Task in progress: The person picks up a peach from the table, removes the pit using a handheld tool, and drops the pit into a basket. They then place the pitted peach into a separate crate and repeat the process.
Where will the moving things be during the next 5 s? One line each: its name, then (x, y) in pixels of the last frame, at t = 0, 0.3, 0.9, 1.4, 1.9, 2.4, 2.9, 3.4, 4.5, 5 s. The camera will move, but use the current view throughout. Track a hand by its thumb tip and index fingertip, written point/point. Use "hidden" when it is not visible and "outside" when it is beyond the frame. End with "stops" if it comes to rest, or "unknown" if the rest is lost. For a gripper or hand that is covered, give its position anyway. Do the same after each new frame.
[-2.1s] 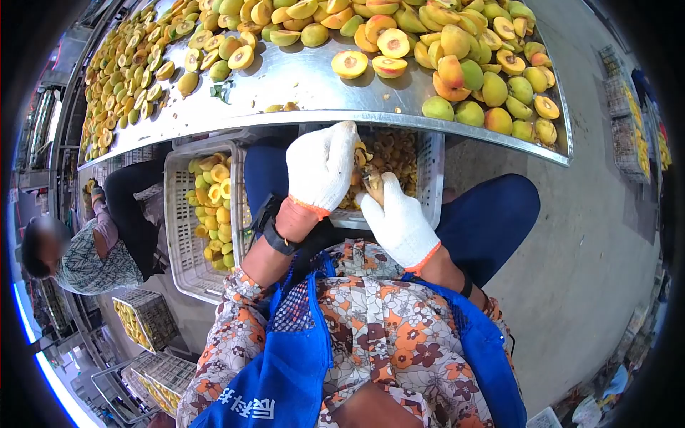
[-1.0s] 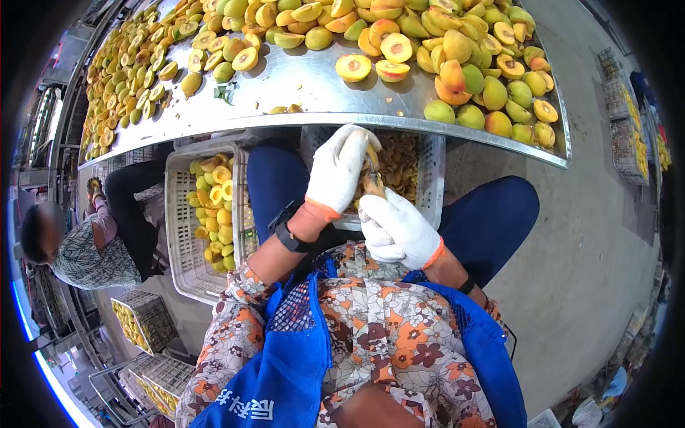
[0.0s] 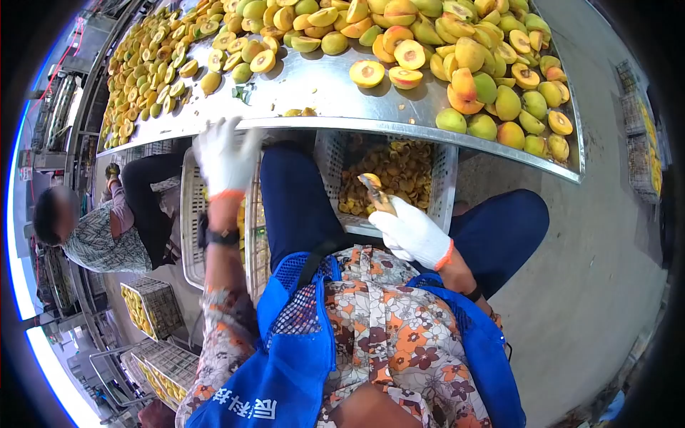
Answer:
pitting tool with wooden handle: (378, 197) (389, 196) (371, 175) (371, 185) (374, 183) (366, 186) (374, 196) (389, 194) (379, 181) (380, 193)
yellow peach half: (366, 74) (378, 70) (348, 149) (350, 164) (366, 152) (368, 163) (264, 155) hidden hidden hidden
red-blushed peach half: (405, 78) (405, 78) (405, 78) (405, 78) (405, 78) (405, 78) (405, 78) (416, 79) (356, 164) (366, 166)
left hand: (256, 132)/(238, 118) (380, 80)/(370, 56) (343, 135)/(348, 125) (343, 134)/(347, 137) (357, 131)/(371, 135) (360, 135)/(375, 149) (252, 135)/(267, 141) (413, 93)/(411, 70) (347, 150)/(383, 132) (361, 154)/(384, 139)
right hand: (375, 219)/(378, 217) (383, 218)/(392, 217) (359, 194)/(378, 178) (360, 199)/(379, 182) (364, 197)/(379, 185) (369, 205)/(364, 215) (371, 217)/(376, 219) (383, 220)/(395, 208) (373, 203)/(392, 188) (368, 215)/(380, 196)

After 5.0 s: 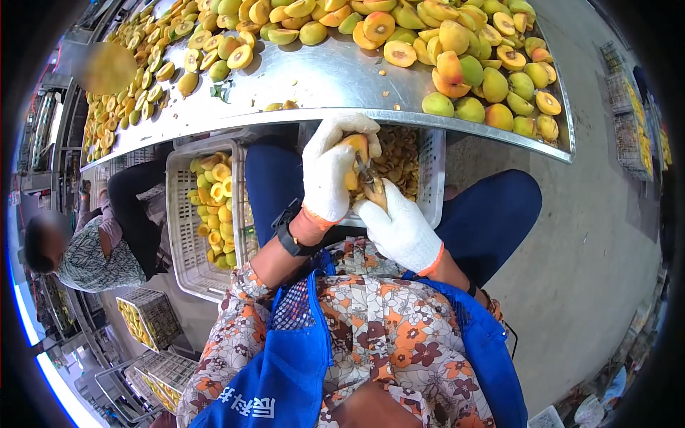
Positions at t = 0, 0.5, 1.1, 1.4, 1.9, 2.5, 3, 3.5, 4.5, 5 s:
pitting tool with wooden handle: (370, 183) (383, 187) (369, 184) (355, 173) (336, 164) (333, 168) (344, 166) (359, 183) (367, 164) (378, 168)
red-blushed peach half: (355, 156) (361, 147) (355, 150) (355, 148) (332, 138) (331, 143) (246, 152) hidden hidden hidden
yellow peach half: (240, 57) (240, 57) (240, 57) (240, 57) (240, 57) (240, 57) (240, 57) (242, 55) (337, 147) (346, 153)
left hand: (349, 144)/(372, 127) (371, 140)/(378, 138) (360, 141)/(367, 134) (346, 130)/(363, 127) (319, 119)/(338, 120) (310, 116)/(345, 129) (223, 133)/(247, 134) (254, 59)/(242, 52) (340, 170)/(332, 118) (342, 173)/(340, 124)
right hand: (360, 207)/(370, 186) (373, 205)/(367, 195) (372, 200)/(367, 216) (358, 189)/(354, 206) (340, 179)/(335, 199) (338, 185)/(338, 203) (345, 194)/(344, 197) (354, 201)/(365, 203) (358, 186)/(372, 172) (370, 184)/(366, 181)

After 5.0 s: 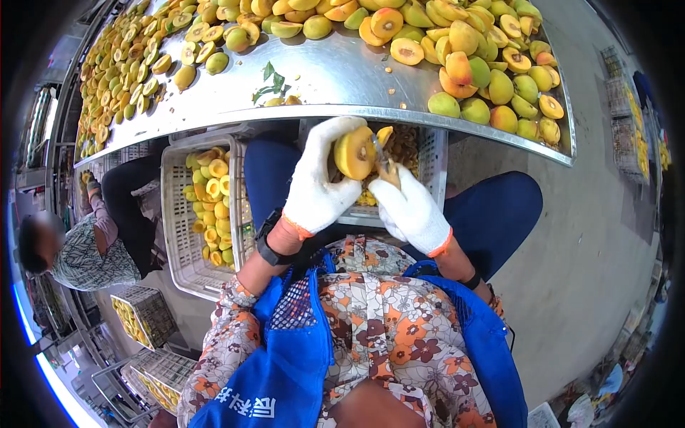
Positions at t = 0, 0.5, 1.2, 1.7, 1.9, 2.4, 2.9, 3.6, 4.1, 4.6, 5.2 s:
pitting tool with wooden handle: (385, 168) (378, 174) (380, 174) (375, 187) (380, 189) (373, 181) (350, 186) (362, 187) (375, 182) (392, 150) (375, 176)
yellow peach half: (354, 152) (354, 156) (362, 156) (368, 154) (368, 152) (376, 160) (360, 168) hidden hidden hidden hidden
yellow peach half: hidden hidden hidden hidden hidden hidden hidden hidden (372, 23) (362, 133) (357, 155)
left hand: (349, 172)/(350, 123) (358, 178)/(351, 127) (353, 167)/(367, 123) (361, 146)/(369, 136) (367, 149)/(375, 130) (367, 145)/(388, 147) (344, 148)/(371, 155) (313, 72)/(304, 54) (388, 53)/(375, 26) (361, 116)/(371, 111) (330, 117)/(357, 126)
right hand: (378, 185)/(372, 181) (370, 196)/(385, 177) (367, 198)/(380, 180) (367, 206)/(362, 194) (370, 206)/(355, 204) (374, 204)/(376, 217) (356, 208)/(355, 229) (362, 209)/(369, 199) (373, 203)/(383, 196) (382, 176)/(397, 158) (365, 195)/(384, 181)

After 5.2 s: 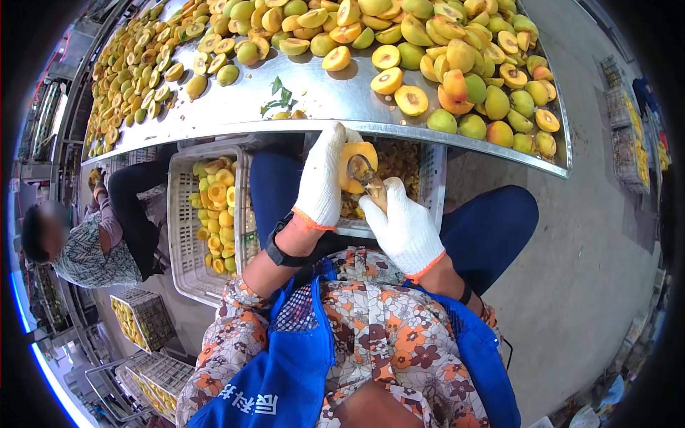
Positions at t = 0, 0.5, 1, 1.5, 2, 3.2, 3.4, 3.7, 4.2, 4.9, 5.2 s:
pitting tool with wooden handle: (374, 187) (367, 191) (375, 189) (356, 188) (366, 203) (373, 179) (370, 182) (369, 192) (377, 195) (343, 195) (370, 198)
yellow peach half: (356, 167) (360, 173) (372, 160) (359, 163) hidden hidden hidden hidden hidden hidden hidden
orange-yellow peach half: (336, 59) (336, 59) (336, 59) (336, 59) (336, 59) (354, 160) (354, 165) (356, 169) (364, 168) (270, 162) hidden
left hand: (333, 131)/(357, 140) (349, 127)/(363, 155) (366, 140)/(378, 147) (330, 138)/(367, 151) (227, 157)/(212, 150) (337, 127)/(360, 144) (344, 143)/(353, 137) (358, 143)/(370, 142) (361, 149)/(378, 157) (239, 149)/(262, 144) (273, 129)/(258, 118)
right hand: (364, 205)/(382, 193) (361, 211)/(377, 197) (365, 205)/(362, 203) (360, 210)/(361, 225) (366, 221)/(370, 225) (366, 198)/(385, 186) (365, 201)/(382, 189) (363, 207)/(378, 191) (372, 208)/(370, 214) (349, 223)/(350, 228) (368, 218)/(380, 217)

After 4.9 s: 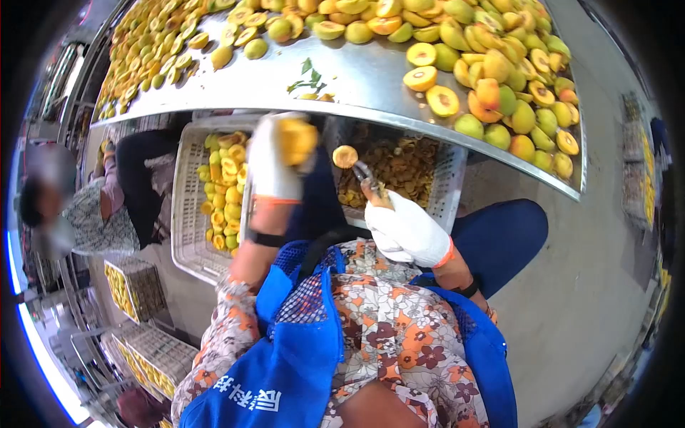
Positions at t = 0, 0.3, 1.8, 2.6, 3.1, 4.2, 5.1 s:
pitting tool with wooden handle: (369, 185) (392, 192) (392, 175) (396, 180) (390, 179) (389, 188) (382, 184)
orange-yellow peach half: (420, 78) (420, 78) (388, 151) (395, 148) (382, 157) (391, 161) (390, 162)
left hand: (265, 123)/(289, 122) (302, 109)/(288, 95) (380, 133)/(397, 113) (389, 131)/(406, 114) (385, 121)/(407, 129) (386, 137)/(394, 150) (383, 137)/(398, 152)
right hand: (372, 214)/(371, 220) (388, 211)/(397, 212) (382, 199)/(392, 184) (380, 202)/(392, 184) (379, 199)/(379, 196) (380, 201)/(377, 202) (381, 203)/(378, 214)

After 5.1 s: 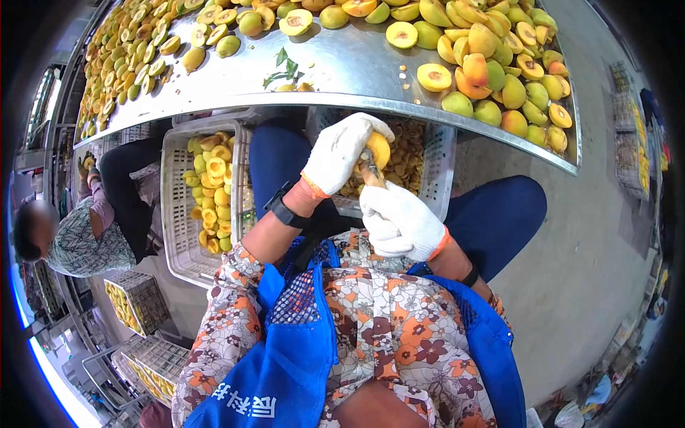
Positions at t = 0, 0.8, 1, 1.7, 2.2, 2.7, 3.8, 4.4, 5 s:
pitting tool with wooden handle: (370, 173) (374, 186) (385, 184) (413, 159) (396, 168) (401, 165) (402, 164) (402, 170) (400, 172)
orange-yellow peach half: (433, 77) (433, 77) (433, 77) (404, 143) (394, 146) (394, 139) (394, 137) (402, 139) (403, 140)
left hand: (367, 123)/(385, 138) (230, 123)/(220, 115) (421, 85)/(411, 57) (397, 110)/(414, 119) (391, 117)/(399, 133) (377, 114)/(398, 107) (376, 136)/(386, 101) (405, 150)/(394, 104) (393, 122)/(407, 126)
right hand: (371, 193)/(369, 205) (373, 210)/(380, 210) (382, 205)/(388, 205) (404, 180)/(420, 167) (388, 193)/(396, 174) (391, 184)/(409, 169) (386, 181)/(404, 166) (386, 192)/(389, 175) (395, 194)/(380, 192)

